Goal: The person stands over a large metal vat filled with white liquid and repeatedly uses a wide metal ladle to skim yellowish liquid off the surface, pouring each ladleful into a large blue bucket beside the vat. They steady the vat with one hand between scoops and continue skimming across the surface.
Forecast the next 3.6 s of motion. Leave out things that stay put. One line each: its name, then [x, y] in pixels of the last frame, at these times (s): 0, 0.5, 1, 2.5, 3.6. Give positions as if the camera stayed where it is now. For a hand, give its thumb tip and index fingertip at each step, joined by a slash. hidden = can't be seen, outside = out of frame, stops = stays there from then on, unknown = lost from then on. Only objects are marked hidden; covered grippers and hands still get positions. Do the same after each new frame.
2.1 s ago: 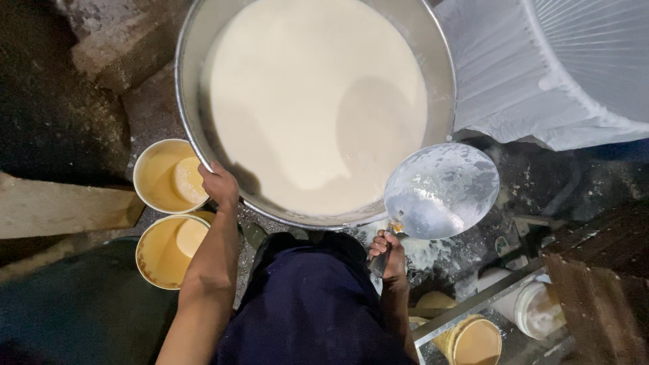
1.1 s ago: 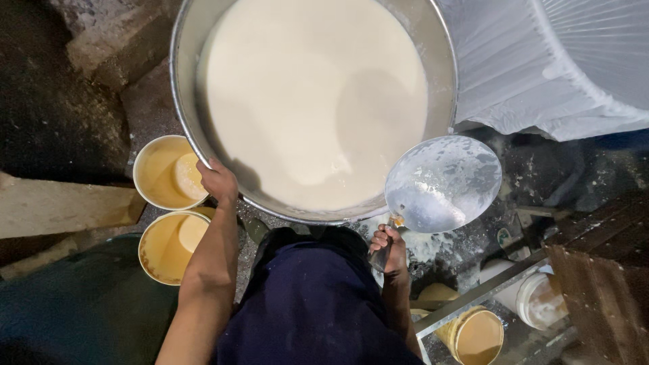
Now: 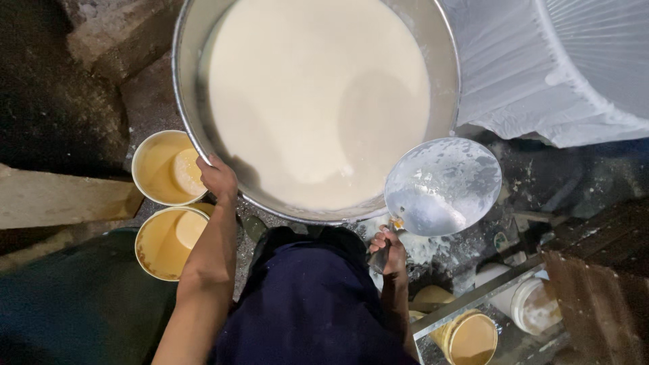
wide metal ladle with black handle: [439, 192] [446, 142] [237, 100] outside outside
left hand: [210, 152]/[205, 152] [197, 188]/[186, 186] outside outside outside
right hand: [387, 230]/[384, 227] [389, 212]/[387, 211] [267, 190]/[265, 182] [19, 342]/[11, 331] outside

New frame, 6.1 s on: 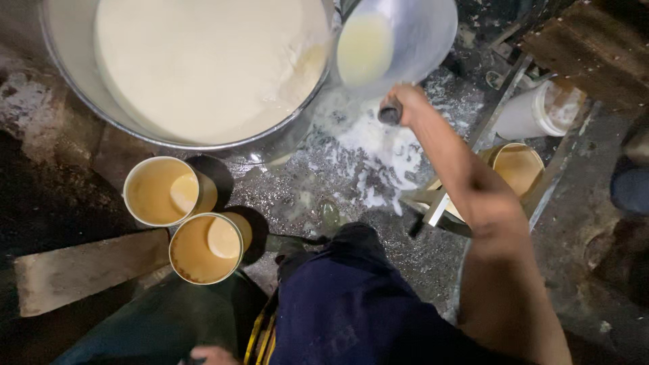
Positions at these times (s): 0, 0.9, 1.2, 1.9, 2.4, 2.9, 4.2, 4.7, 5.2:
wide metal ladle with black handle: [396, 46] [384, 146] [372, 126] [388, 154] [406, 136] [416, 109] [58, 81] [66, 101] [62, 104]
left hand: [184, 335]/[173, 350] [232, 280]/[223, 299] [233, 258]/[231, 261] [263, 283]/[255, 295] [261, 254]/[249, 261] [254, 257]/[243, 263] [171, 132]/[165, 142] [163, 128]/[152, 139] [113, 248]/[100, 266]
right hand: [386, 87]/[389, 85] [371, 172]/[373, 170] [368, 175]/[369, 176] [379, 190]/[380, 187] [403, 178]/[405, 172] [419, 166]/[436, 154] [90, 63]/[77, 63] [83, 78]/[73, 78] [236, 115]/[222, 104]

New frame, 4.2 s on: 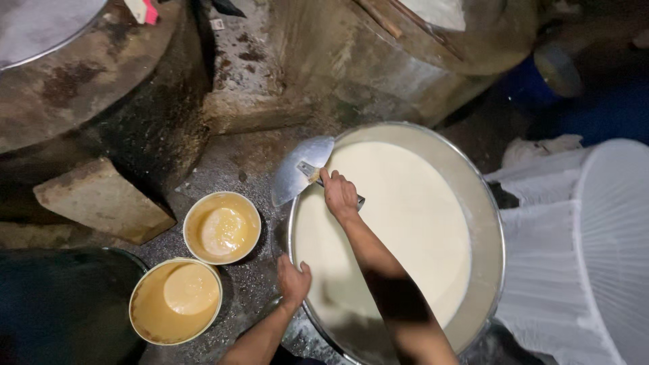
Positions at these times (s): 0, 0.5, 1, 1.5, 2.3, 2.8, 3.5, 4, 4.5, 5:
wide metal ladle with black handle: [306, 169] [292, 179] stops
left hand: [304, 260]/[290, 256] [306, 259]/[291, 250] [167, 276]/[140, 272] [12, 355]/outside [16, 346]/outside [18, 342]/outside [25, 345]/outside [26, 344]/outside [25, 344]/outside [26, 348]/outside
right hand: [331, 184]/[326, 174] [317, 183]/[312, 175] [351, 321]/[354, 304] outside [333, 350]/[352, 329] [333, 342]/[352, 319] [327, 346]/[354, 320] stops

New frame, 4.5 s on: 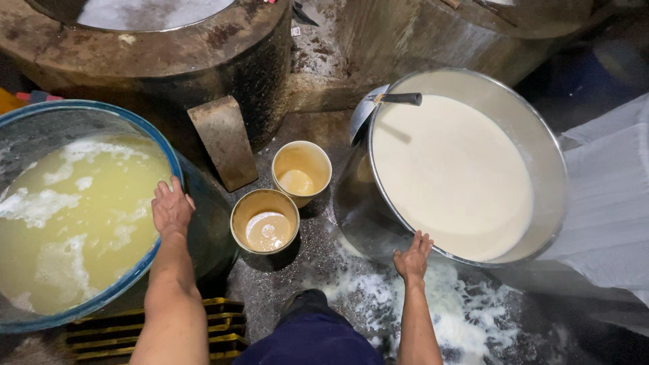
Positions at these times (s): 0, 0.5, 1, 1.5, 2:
left hand: [188, 196]/[172, 176] [187, 199]/[173, 181] [186, 198]/[170, 178] [186, 199]/[170, 178] [180, 201]/[165, 191]

